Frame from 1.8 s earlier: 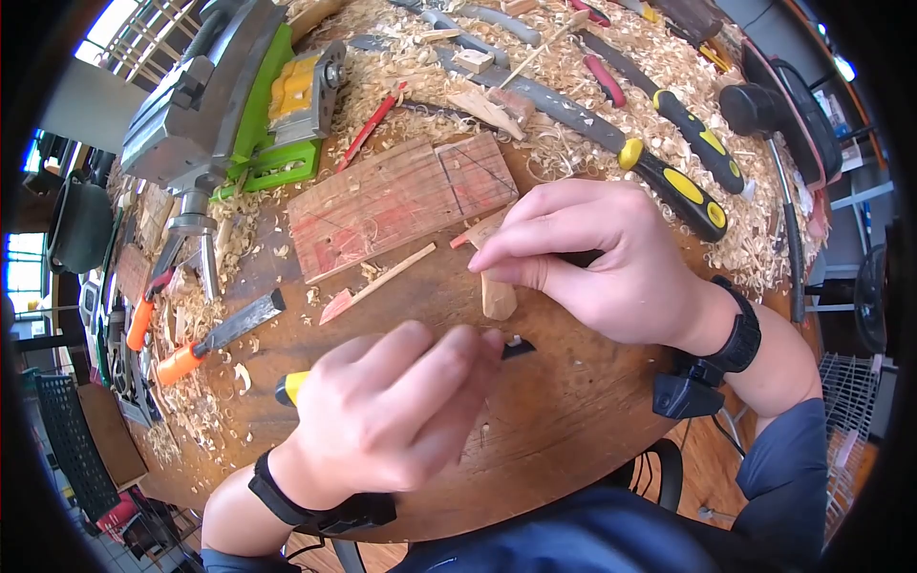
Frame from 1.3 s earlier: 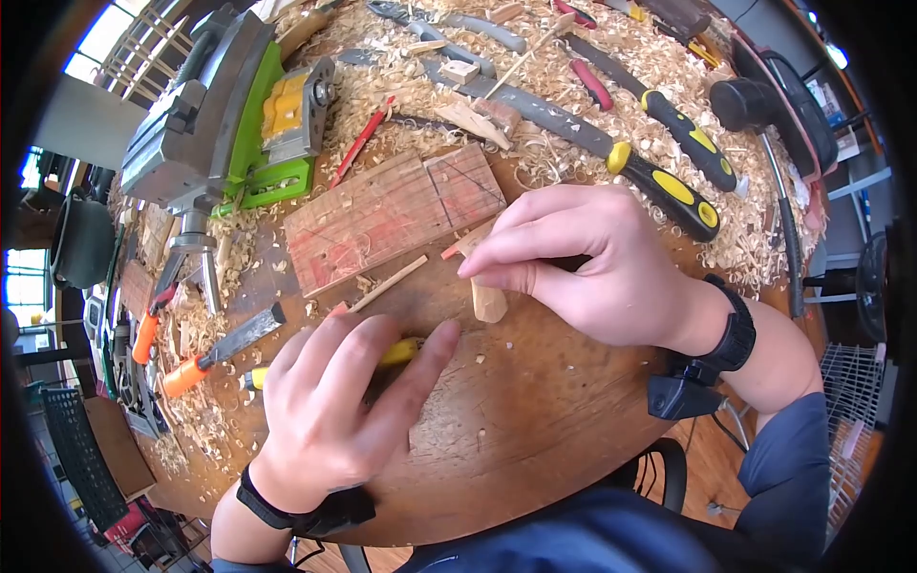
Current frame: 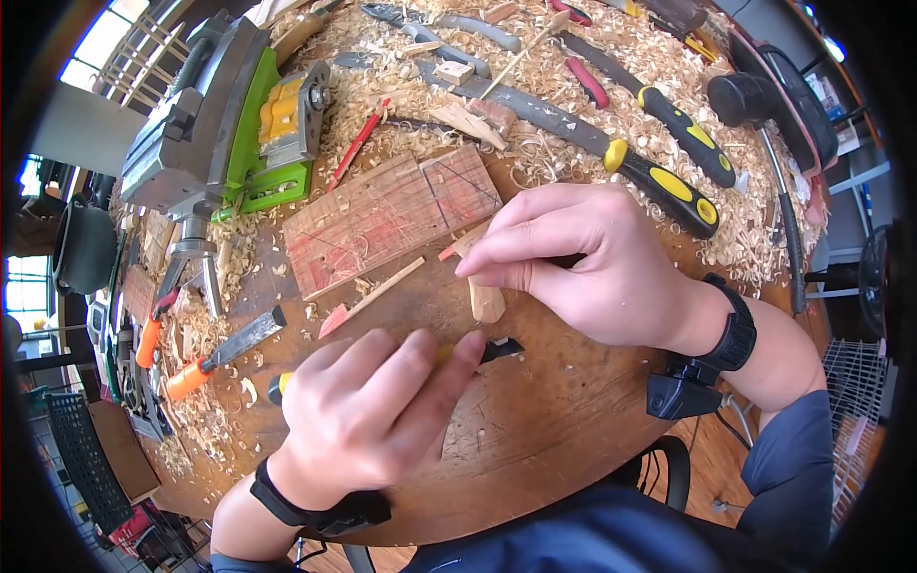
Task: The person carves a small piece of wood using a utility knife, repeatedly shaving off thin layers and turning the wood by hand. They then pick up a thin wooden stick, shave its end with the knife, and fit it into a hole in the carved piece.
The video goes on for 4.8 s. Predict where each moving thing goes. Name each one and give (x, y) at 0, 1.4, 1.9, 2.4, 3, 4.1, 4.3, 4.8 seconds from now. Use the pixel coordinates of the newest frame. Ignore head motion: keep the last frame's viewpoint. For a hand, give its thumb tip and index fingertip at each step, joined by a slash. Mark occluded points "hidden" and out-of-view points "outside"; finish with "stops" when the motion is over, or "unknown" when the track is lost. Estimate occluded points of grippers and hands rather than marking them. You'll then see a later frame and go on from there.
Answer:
yellow and black utility knife: (398, 367) (401, 366) (385, 340) (394, 359) (378, 338) (397, 360) (371, 341) (374, 337)
left hand: (437, 371)/(461, 335) (442, 379)/(464, 338) (416, 341)/(433, 303) (432, 365)/(452, 322) (415, 339)/(431, 299) (432, 357)/(448, 332) (414, 340)/(429, 300) (414, 338)/(435, 306)
right hand: (482, 275)/(467, 270) (484, 272)/(469, 267) (484, 270)/(468, 266) (485, 267)/(470, 262) (487, 271)/(469, 263) (488, 259)/(476, 252) stops

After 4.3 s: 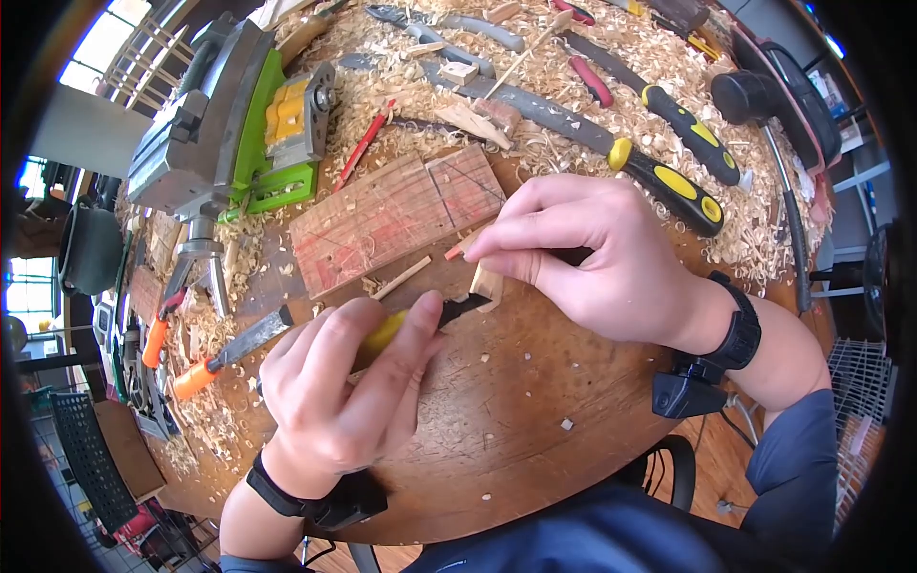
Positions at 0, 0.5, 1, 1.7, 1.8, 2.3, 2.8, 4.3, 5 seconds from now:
yellow and black utility knife: (378, 340) (381, 336) (372, 326) (371, 325) (369, 320) (376, 318) (399, 332) (395, 323) (380, 317)
left hand: (421, 338)/(435, 299) (421, 337)/(441, 304) (407, 330)/(423, 291) (411, 331)/(426, 291) (408, 326)/(420, 283) (416, 321)/(433, 277) (431, 334)/(455, 300) (428, 328)/(450, 289) (423, 320)/(439, 275)

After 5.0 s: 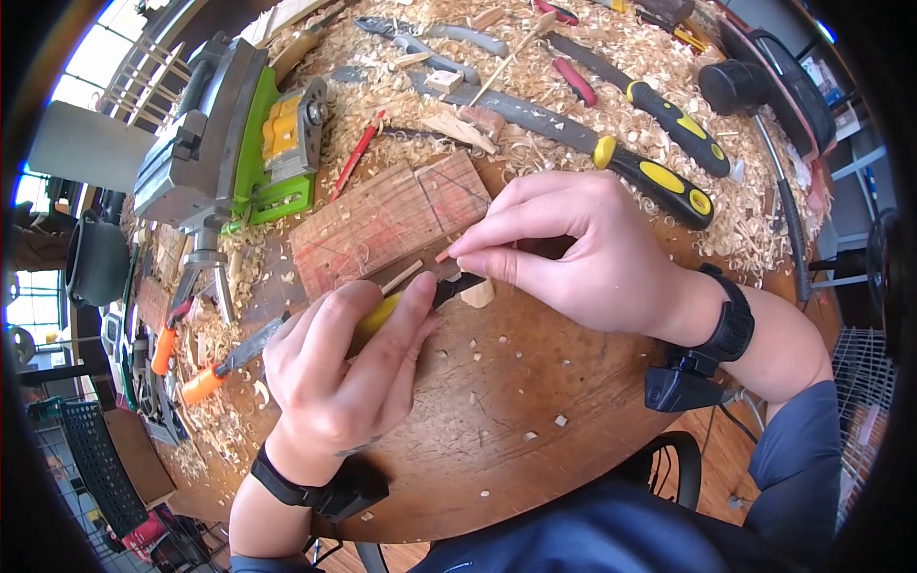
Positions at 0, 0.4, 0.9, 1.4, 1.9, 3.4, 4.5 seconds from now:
yellow and black utility knife: (374, 319) (387, 324) (394, 333) (388, 326) (396, 334) (367, 325) (378, 327)
left hand: (416, 321)/(428, 278) (419, 326)/(440, 282) (430, 337)/(443, 299) (425, 325)/(438, 281) (437, 329)/(447, 290) (411, 329)/(419, 286) (419, 331)/(427, 297)
right hand: (475, 262)/(465, 253) (477, 262)/(467, 253) (475, 264)/(464, 251) (478, 263)/(470, 252) (477, 264)/(469, 253) (489, 261)/(460, 266) (494, 259)/(464, 269)

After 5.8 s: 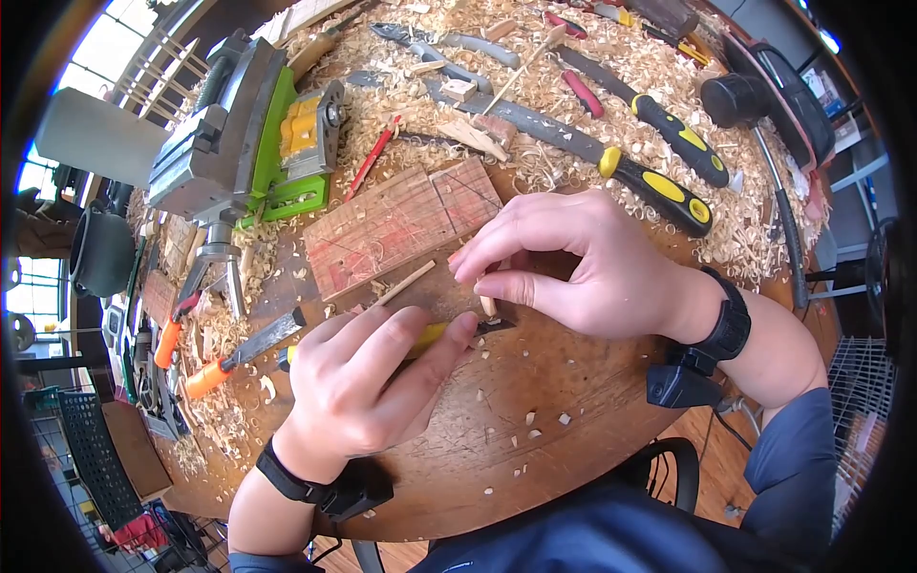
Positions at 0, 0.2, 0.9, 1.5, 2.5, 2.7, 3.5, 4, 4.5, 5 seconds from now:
yellow and black utility knife: (410, 342) (400, 334) (402, 334) (403, 334) (417, 344) (411, 342) (407, 334) (404, 322) (410, 334) (373, 315)
small carved piece of pale wood: (486, 297) (489, 294) (491, 289) (496, 294) (497, 293) (499, 297) (499, 289) (499, 293) (496, 286) (495, 280)
left hand: (444, 345)/(461, 328) (432, 341)/(448, 312) unknown
right hand: (485, 288)/(470, 270) (486, 286)/(466, 270) (488, 267)/(472, 257) (494, 279)/(493, 267) (488, 279)/(481, 268) (488, 280)/(480, 269) (492, 271)/(498, 266) (486, 273)/(476, 263) (488, 268)/(473, 259) (486, 262)/(462, 252)

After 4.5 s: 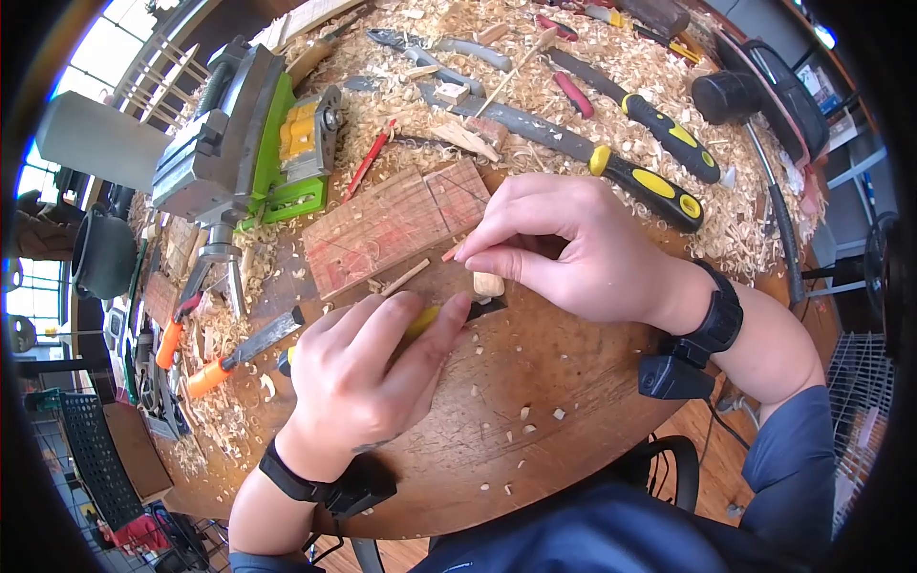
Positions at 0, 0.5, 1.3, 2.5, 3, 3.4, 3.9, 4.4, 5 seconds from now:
yellow and black utility knife: (405, 329) (370, 312) (382, 312) (386, 314) (386, 313) (396, 321) (392, 313) stops
left hand: (439, 328)/(460, 303) (405, 315)/(419, 271) (417, 316)/(436, 277) (412, 315)/(433, 275) (417, 312)/(435, 276) (424, 317)/(445, 291) (421, 320)/(442, 283) (421, 310)/(441, 272) (421, 313)/(444, 270)
right hand: (481, 265)/(466, 257) (479, 259)/(454, 249) (484, 256)/(465, 256) (498, 246)/(462, 252) (481, 255)/(467, 250) stops

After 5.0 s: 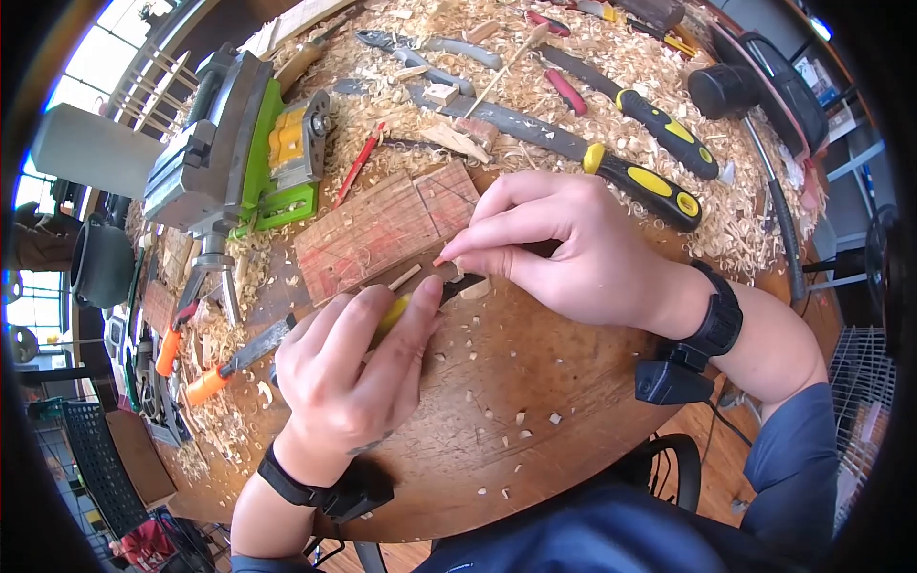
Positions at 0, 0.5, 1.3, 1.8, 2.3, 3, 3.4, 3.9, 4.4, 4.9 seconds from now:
yellow and black utility knife: (387, 319) (398, 328) (401, 332) (391, 322) (402, 329) (397, 332) (397, 330) (371, 334) (336, 318) (272, 325)
small carved piece of pale wood: (473, 279) (472, 277) (470, 279) (475, 281) (474, 280) (479, 291) (480, 293) (472, 276) (462, 226) (444, 272)
left hand: (412, 319)/(434, 277) (425, 327)/(447, 297) (423, 330)/(448, 295) (418, 322)/(437, 279) (426, 329)/(450, 295) (430, 331)/(449, 290) (432, 335)/(449, 293) (407, 334)/(420, 294) (363, 311)/(371, 278) (306, 318)/(300, 286)
right hand: (468, 261)/(452, 253) (470, 263)/(450, 253) (469, 266)/(447, 251) (468, 261)/(460, 246) (464, 260)/(455, 247) (470, 271)/(469, 265) (472, 271)/(472, 265) (467, 259)/(465, 248) (487, 221)/(479, 187) (483, 285)/(465, 249)

